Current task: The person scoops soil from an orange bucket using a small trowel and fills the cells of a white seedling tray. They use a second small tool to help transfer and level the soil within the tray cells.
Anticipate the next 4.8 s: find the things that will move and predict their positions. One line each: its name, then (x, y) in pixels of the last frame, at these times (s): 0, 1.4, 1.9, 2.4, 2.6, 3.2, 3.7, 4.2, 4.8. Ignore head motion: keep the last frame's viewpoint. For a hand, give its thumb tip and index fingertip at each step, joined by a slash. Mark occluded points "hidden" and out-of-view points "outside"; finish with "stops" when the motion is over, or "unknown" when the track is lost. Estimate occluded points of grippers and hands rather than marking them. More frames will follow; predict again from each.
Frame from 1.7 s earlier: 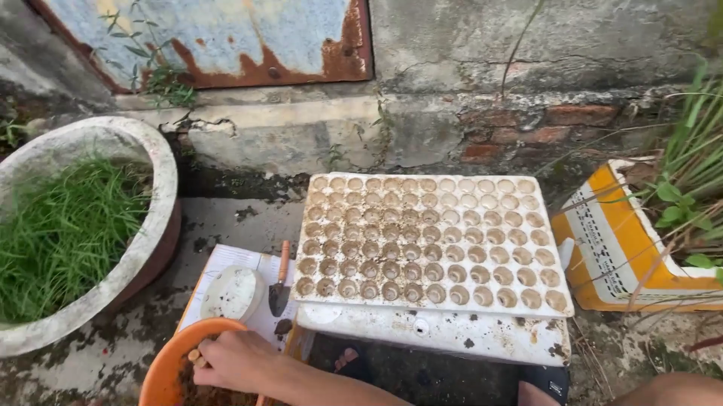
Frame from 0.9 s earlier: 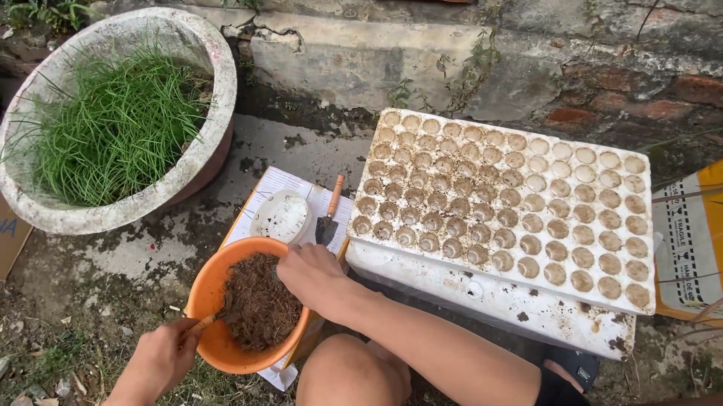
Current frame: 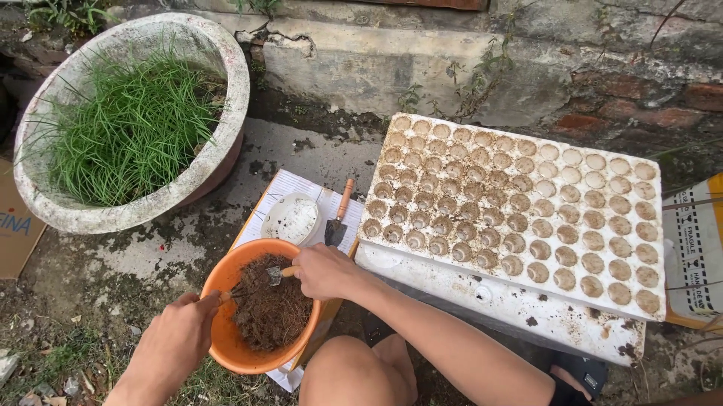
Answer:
small narrow trowel with wooden handle: (285, 273) outside outside outside (707, 315) outside outside outside (427, 270)
mini hand rake with wooden handle: (225, 297) (622, 294) hidden hidden hidden (647, 297) (638, 293) (652, 299) (213, 301)
left hand: (218, 306)/(219, 304) (596, 296)/(590, 307) (606, 288)/(601, 295) (639, 302)/(643, 302) (652, 298)/(658, 298) (623, 291)/(621, 292) (614, 285)/(609, 289) (636, 298)/(623, 299) (211, 305)/(221, 300)
right hand: (306, 277)/(301, 285) outside outside outside (714, 315)/outside outside outside outside (454, 277)/(440, 273)

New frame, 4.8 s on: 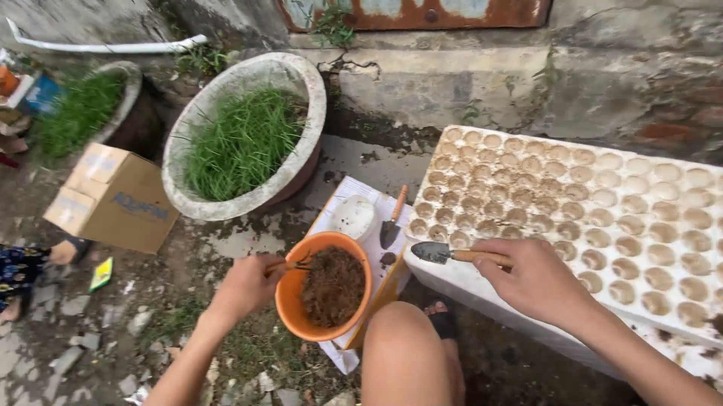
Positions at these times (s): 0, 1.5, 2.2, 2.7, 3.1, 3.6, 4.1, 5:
small narrow trowel with wooden handle: (458, 255) hidden hidden hidden hidden hidden (347, 242) outside
mini hand rake with wooden handle: (285, 266) (295, 286) (299, 274) (297, 274) (286, 274) (298, 278) (304, 253) hidden
left hand: (284, 269)/(290, 267) (289, 290)/(291, 286) (294, 278)/(299, 276) (293, 276)/(298, 277) (285, 280)/(287, 283) (296, 280)/(301, 279) (300, 260)/(299, 261) (702, 280)/(695, 279)
right hand: (480, 262)/(471, 260) (337, 258)/(345, 263) (336, 257)/(343, 266) (337, 263)/(345, 269) (332, 262)/(344, 267) (331, 263)/(344, 264) (347, 242)/(352, 239) outside

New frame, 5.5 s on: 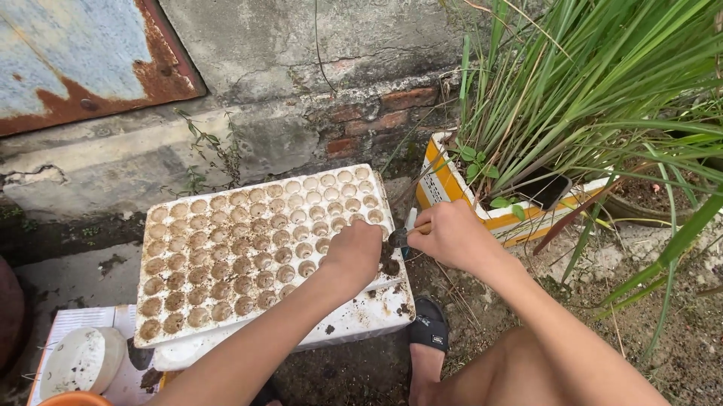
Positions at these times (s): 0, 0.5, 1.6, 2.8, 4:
small narrow trowel with wooden handle: (409, 232) (406, 238) (425, 236) (416, 242) (408, 259)
mini hand rake with wooden handle: hidden hidden (356, 227) (356, 245) (355, 249)
left hand: (362, 257)/(366, 253) (352, 255)/(356, 254) (348, 237)/(358, 239) (343, 262)/(353, 257) (337, 270)/(352, 257)
right hand: (417, 240)/(416, 236) (408, 245)/(407, 241) (430, 242)/(427, 238) (436, 252)/(425, 243) (426, 274)/(413, 264)

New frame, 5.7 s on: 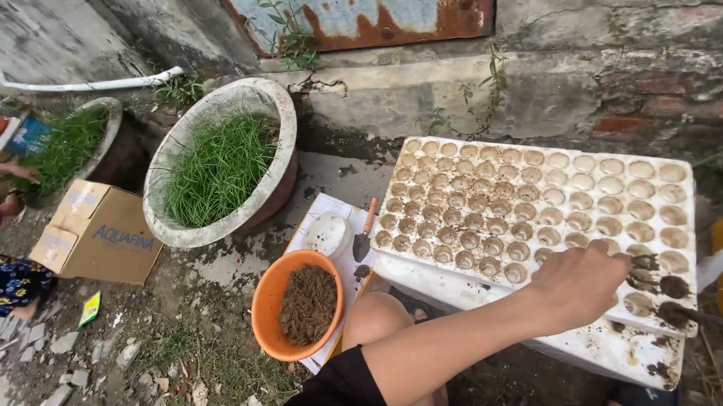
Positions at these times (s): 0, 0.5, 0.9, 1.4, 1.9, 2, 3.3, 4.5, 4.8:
small narrow trowel with wooden handle: hidden hidden hidden (336, 278) (306, 278) (304, 271) (310, 272) (667, 236) outside
mini hand rake with wooden handle: (625, 265) (405, 243) (248, 321) (263, 319) (262, 311) (258, 306) (285, 295) (571, 220) (599, 227)
left hand: (594, 288)/(595, 287) (391, 251)/(400, 243) (249, 327)/(252, 327) (261, 328)/(264, 322) (259, 317)/(265, 311) (256, 312)/(260, 308) (279, 302)/(286, 293) (560, 233)/(555, 245) (646, 268)/(647, 270)

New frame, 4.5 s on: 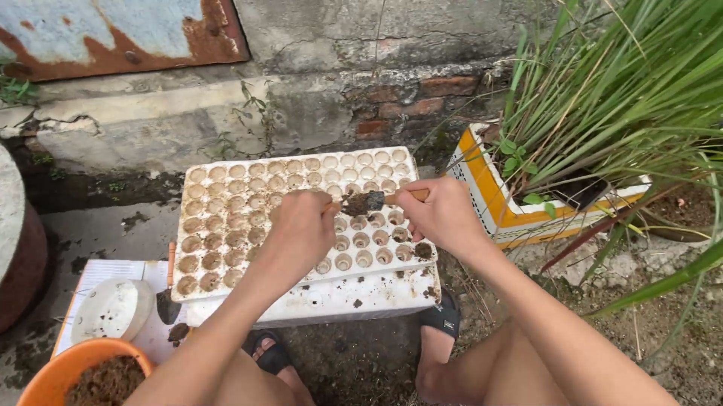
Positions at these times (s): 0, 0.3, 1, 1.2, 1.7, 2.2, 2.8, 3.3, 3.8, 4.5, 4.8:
small narrow trowel with wooden handle: (387, 200) (447, 211) (447, 208) (437, 214) (443, 209) (443, 215) (449, 211) (446, 203) (441, 212) (445, 209) (447, 205)
mini hand rake with wooden handle: (336, 206) (357, 206) (400, 205) (404, 206) (402, 203) (409, 205) (396, 195) (392, 191) (384, 194) (382, 203) (392, 197)
left hand: (331, 219)/(332, 230) (395, 226)/(397, 227) (388, 227)/(397, 215) (391, 224)/(399, 212) (391, 222)/(399, 210) (393, 221)/(406, 214) (385, 209)/(395, 205) (383, 203)/(393, 194) (377, 208)/(384, 196) (374, 214)/(384, 213) (381, 211)/(390, 206)
right hand: (401, 201)/(392, 205) (458, 215)/(450, 214) (447, 213)/(446, 209) (438, 217)/(436, 212) (448, 217)/(439, 209) (448, 219)/(439, 210) (456, 213)/(446, 207) (453, 210)/(443, 201) (444, 217)/(435, 210) (450, 213)/(444, 211) (450, 211)/(443, 207)

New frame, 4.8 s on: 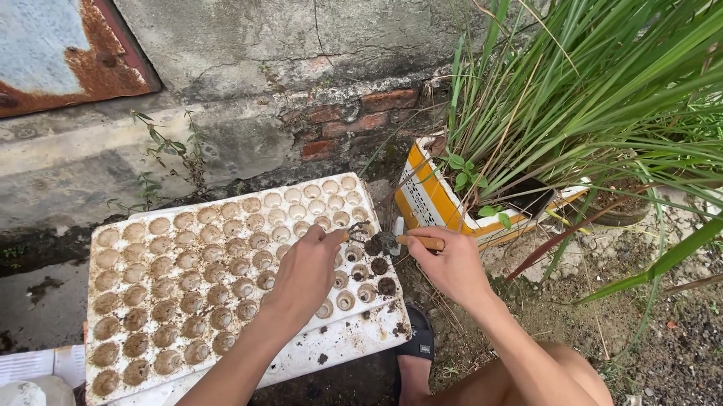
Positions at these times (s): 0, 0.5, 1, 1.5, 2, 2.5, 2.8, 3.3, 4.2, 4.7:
small narrow trowel with wooden handle: (403, 240) (410, 246) (423, 242) (401, 245) (397, 248) (402, 244) (401, 273) (408, 271) (413, 267) outside
mini hand rake with wooden handle: (343, 236) (348, 236) (352, 237) (352, 238) (348, 238) (345, 238) (348, 254) (347, 252) outside outside
left hand: (333, 254)/(342, 245) (338, 253)/(346, 244) (339, 256)/(348, 246) (338, 256)/(348, 246) (333, 261)/(349, 246) (334, 258)/(343, 248) (336, 269)/(347, 256) (327, 267)/(346, 251) outside outside
right hand: (407, 247)/(400, 242) (415, 250)/(408, 244) (427, 244)/(422, 245) (403, 246)/(398, 255) (400, 248)/(397, 247) (402, 252)/(397, 245) (408, 280)/(400, 270) (411, 282)/(401, 269) (411, 269)/(412, 262) outside

